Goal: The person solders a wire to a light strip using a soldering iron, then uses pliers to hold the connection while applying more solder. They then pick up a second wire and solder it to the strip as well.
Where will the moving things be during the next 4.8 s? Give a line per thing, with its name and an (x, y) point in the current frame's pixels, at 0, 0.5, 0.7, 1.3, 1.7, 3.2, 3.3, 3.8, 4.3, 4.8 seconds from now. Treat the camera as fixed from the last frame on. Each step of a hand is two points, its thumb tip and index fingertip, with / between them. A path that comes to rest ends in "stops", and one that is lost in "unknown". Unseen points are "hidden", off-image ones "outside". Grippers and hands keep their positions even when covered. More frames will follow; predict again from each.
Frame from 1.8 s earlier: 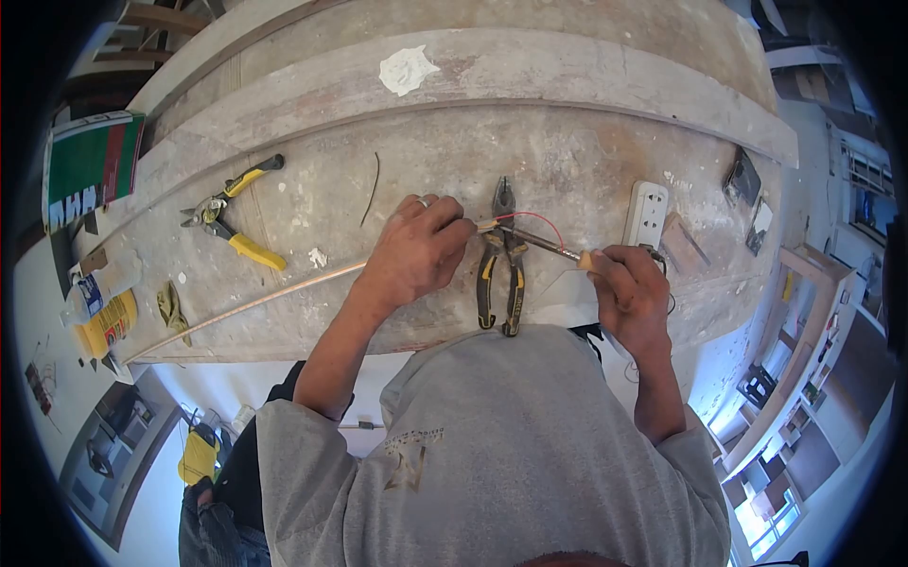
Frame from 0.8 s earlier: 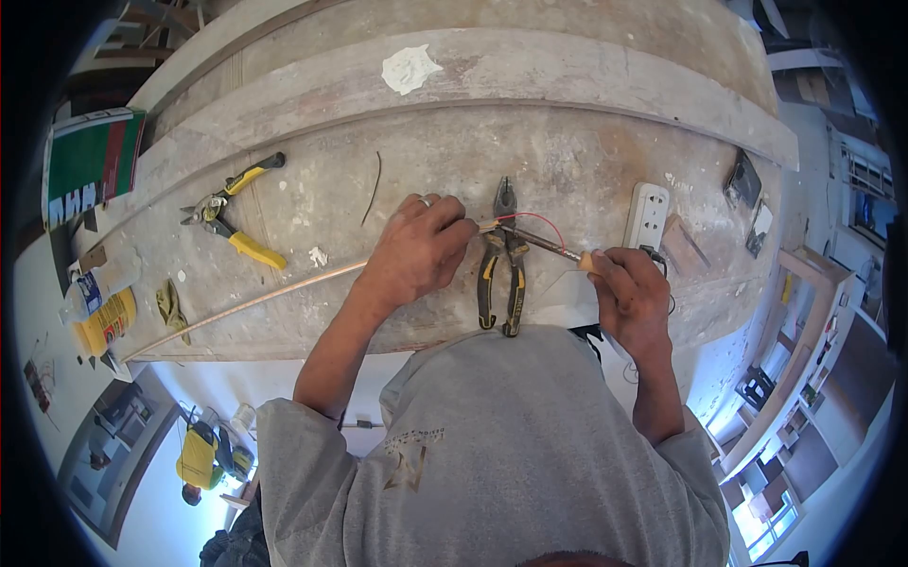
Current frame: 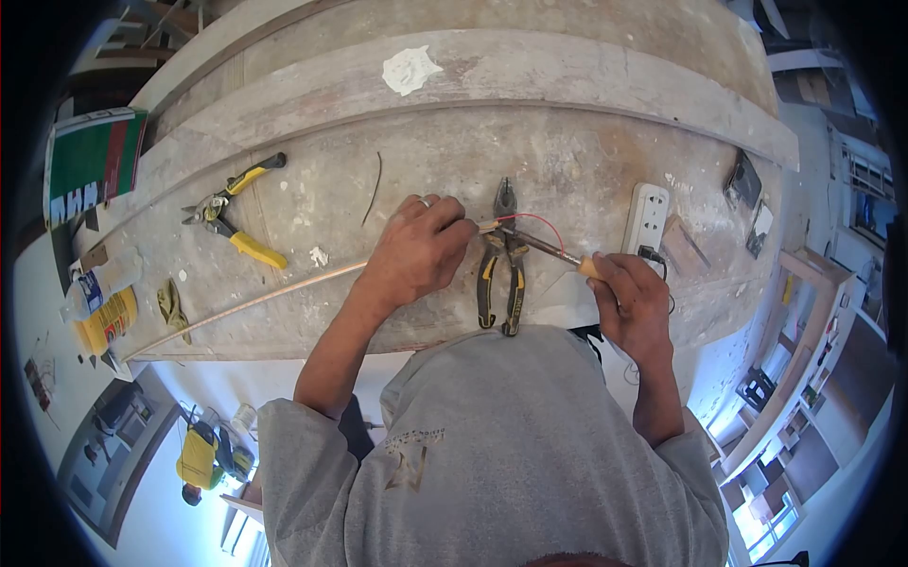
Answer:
thin silver solder wire: (485, 224) (485, 224) (485, 224) (484, 224) hidden (481, 223) (482, 222) (454, 211) (423, 199) (423, 199)
right hand: (596, 279)/(597, 255) (597, 278)/(597, 254) (597, 277)/(598, 254) (604, 271)/(598, 255) (607, 270)/(601, 256) (606, 279)/(605, 266) (604, 277)/(601, 265) (599, 278)/(600, 263) (600, 281)/(601, 265) (599, 289)/(606, 274)

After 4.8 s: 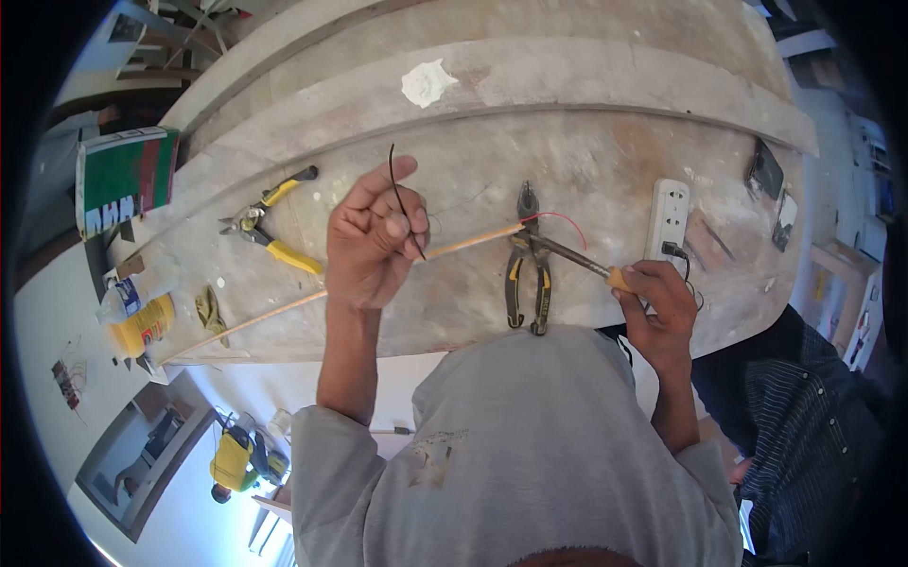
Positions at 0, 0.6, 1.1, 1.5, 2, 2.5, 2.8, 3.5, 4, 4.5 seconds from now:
soldering iron with wooden handle: (609, 274) (635, 294) (643, 282) (618, 293) (636, 281) (627, 299) (603, 299) (589, 282) stops
short black wire: (400, 203) (521, 288) (538, 273) (515, 297) (555, 216) (562, 224) stops
left hand: (392, 216)/(404, 169) (520, 289)/(504, 269) (538, 287)/(526, 279) (512, 284)/(495, 270) (551, 226)/(549, 214) (562, 236)/(569, 225) (558, 229)/(564, 218) (556, 226)/(557, 219) stops
right hand: (622, 286)/(627, 270) (563, 321)/(564, 295) (571, 285)/(574, 289) (569, 294)/(562, 309) (625, 299)/(620, 282) (627, 320)/(623, 293) (607, 318)/(613, 287) (592, 301)/(603, 269) (596, 295)/(605, 264) (601, 293)/(607, 260)

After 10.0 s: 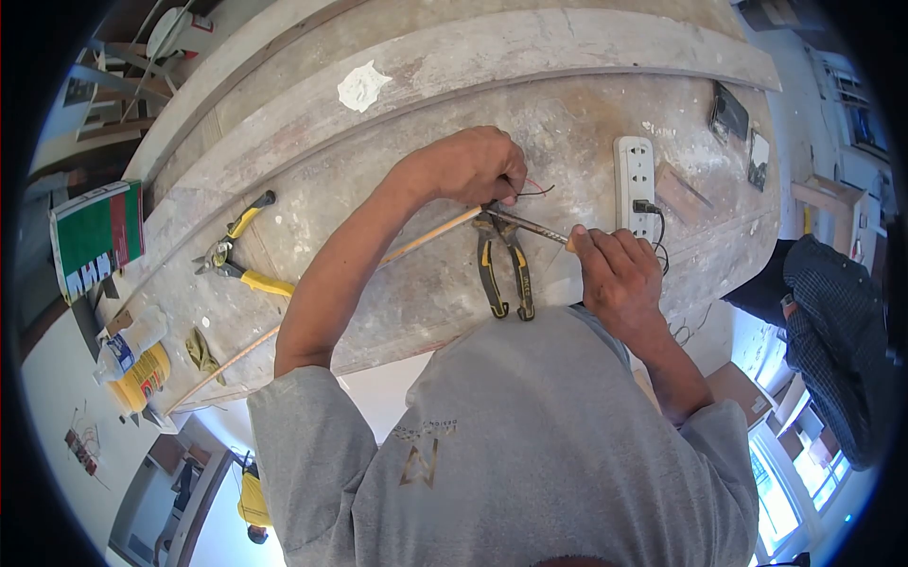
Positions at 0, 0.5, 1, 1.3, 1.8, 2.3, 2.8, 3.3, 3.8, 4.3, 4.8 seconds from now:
left hand: (503, 198)/(506, 191) (503, 200)/(506, 193) (499, 195)/(505, 191) (496, 199)/(502, 192) (496, 201)/(503, 192) (497, 194)/(506, 190) (497, 202)/(502, 193) (497, 201)/(503, 194) (475, 185)/(490, 165) (453, 237)/(447, 213) (450, 229)/(450, 214)

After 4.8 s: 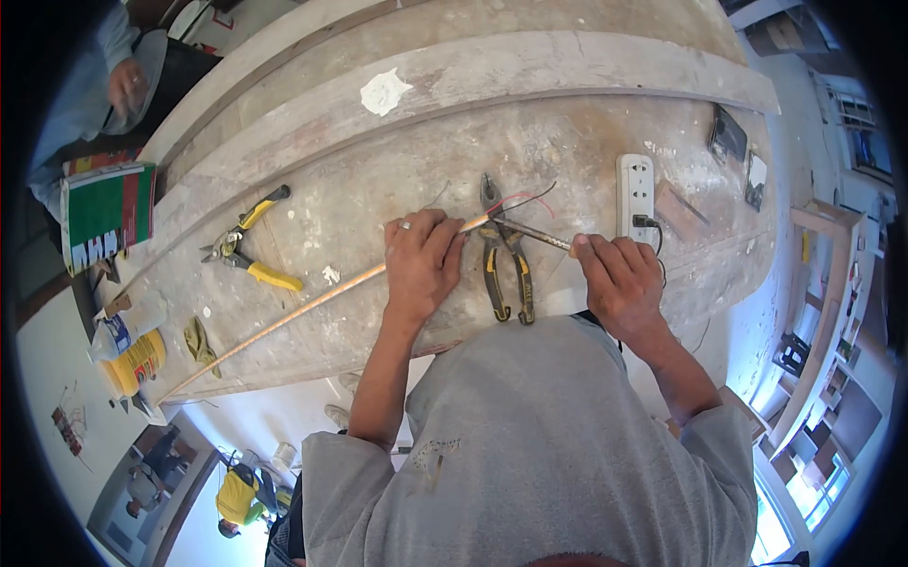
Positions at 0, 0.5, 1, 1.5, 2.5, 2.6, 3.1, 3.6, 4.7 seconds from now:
thin silver solder wire: (427, 204) (427, 204) (427, 204) (423, 210) (461, 237) (461, 236) (470, 232) stops
left hand: (458, 234)/(459, 219) (461, 236)/(461, 220) (453, 235)/(453, 219) (412, 212)/(416, 205) (440, 253)/(450, 243) (440, 252)/(451, 240) (439, 256)/(463, 236) (444, 254)/(462, 236) (451, 248)/(461, 234)

